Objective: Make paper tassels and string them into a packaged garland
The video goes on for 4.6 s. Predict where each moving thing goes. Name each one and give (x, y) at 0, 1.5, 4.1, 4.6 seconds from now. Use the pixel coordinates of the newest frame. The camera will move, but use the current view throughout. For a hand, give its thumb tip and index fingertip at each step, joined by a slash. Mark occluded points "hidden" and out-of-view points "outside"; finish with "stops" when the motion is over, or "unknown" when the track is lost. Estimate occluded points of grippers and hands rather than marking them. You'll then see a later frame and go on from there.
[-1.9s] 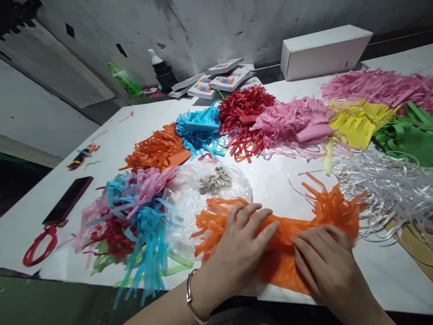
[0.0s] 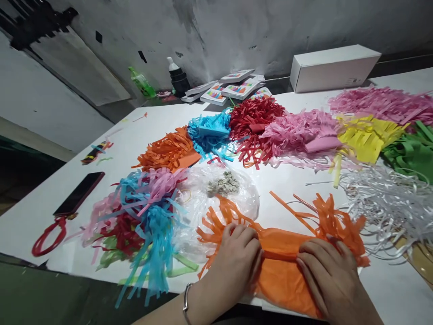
orange fringed tissue paper tassel: (279, 250) (277, 252) (234, 243) (227, 238)
left hand: (260, 247)/(261, 254) (270, 261)/(272, 263) (230, 273)/(231, 266) (206, 259)/(214, 259)
right hand: (305, 262)/(297, 261) (293, 270)/(278, 265) unknown

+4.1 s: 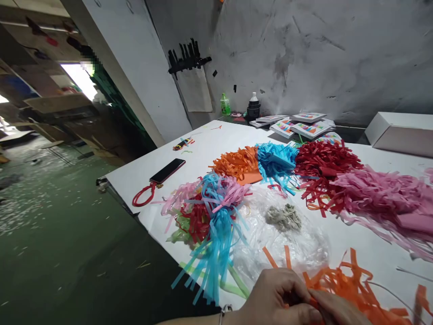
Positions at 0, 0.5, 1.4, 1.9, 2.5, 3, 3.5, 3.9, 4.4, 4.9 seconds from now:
orange fringed tissue paper tassel: (325, 293) (312, 283) (308, 281) (306, 281) (303, 284) (305, 292) (304, 297) (306, 295) (260, 219) (239, 193)
orange fringed tissue paper tassel: (355, 304) (355, 304) (355, 304) (355, 304) (355, 304) (355, 304) (355, 304) (355, 304) outside outside
left hand: outside/(310, 318) (288, 293)/(290, 296) (259, 247)/(266, 248) (272, 261)/(276, 266) (281, 279)/(283, 281) (283, 289)/(288, 294) (290, 294)/(289, 301) (279, 279)/(281, 293) (232, 206)/(227, 208) (242, 232)/(236, 213)

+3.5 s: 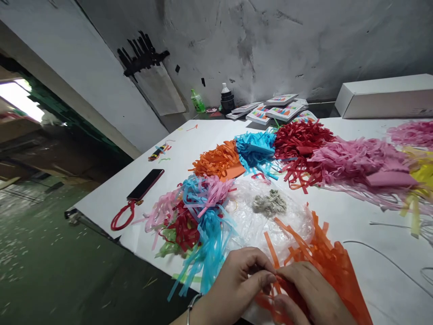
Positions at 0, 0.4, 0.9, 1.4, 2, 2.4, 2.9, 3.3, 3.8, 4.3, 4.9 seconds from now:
orange fringed tissue paper tassel: (291, 275) (291, 273) (242, 212) (213, 191) (216, 194) stops
orange fringed tissue paper tassel: (335, 275) (335, 275) (317, 293) (314, 294) (337, 302) (342, 316) (353, 319) (360, 322) (348, 316) (351, 318) (353, 320)
left hand: (277, 277)/(277, 284) (264, 266)/(267, 279) (208, 209)/(204, 211) (222, 232)/(210, 216) outside (324, 323)/outside outside outside outside outside outside
right hand: (278, 287)/(277, 287) (293, 291)/(285, 286) (372, 314)/(362, 286) (370, 303)/(362, 304) outside/(422, 306) outside outside/(365, 319) outside (426, 320)/(426, 294) outside/(395, 317) outside

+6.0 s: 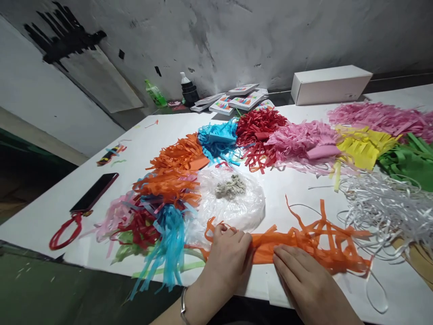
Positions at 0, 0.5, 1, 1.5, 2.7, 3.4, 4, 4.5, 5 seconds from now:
orange fringed tissue paper tassel: (265, 248) (274, 252) (278, 263) (276, 261) (280, 263) (273, 266) (285, 263) (288, 261) (282, 262)
left hand: (248, 245)/(248, 252) (262, 267)/(269, 264) (259, 268)/(265, 275) (253, 252)/(256, 262) (268, 239)/(277, 245) (242, 225)/(251, 231) (273, 263)/(275, 268) (265, 252)/(271, 261) (273, 260)/(278, 266)
right hand: (289, 271)/(272, 258) (285, 269)/(276, 261) (305, 277)/(293, 274) (298, 258)/(293, 252) (300, 271)/(282, 267) (300, 273)/(283, 269) (310, 268)/(295, 267) (314, 262)/(307, 266) (302, 270)/(286, 262)

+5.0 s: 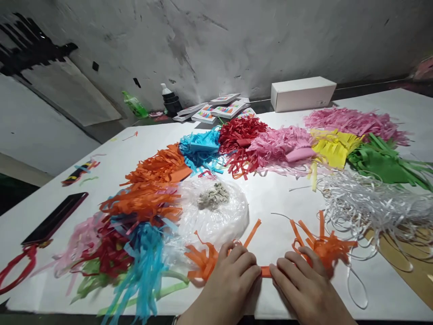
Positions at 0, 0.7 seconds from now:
orange fringed tissue paper tassel: (266, 272) (272, 280)
right hand: (284, 278)/(270, 272) (306, 290)/(285, 284)

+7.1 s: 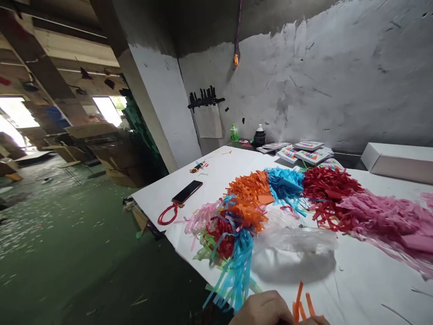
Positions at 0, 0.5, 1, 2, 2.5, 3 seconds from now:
orange fringed tissue paper tassel: (299, 313) (243, 200) stops
thin white ribbon: (403, 316) (403, 316) outside outside outside hidden
left hand: outside (218, 201)/(220, 191) outside (337, 232)/(327, 239) unknown

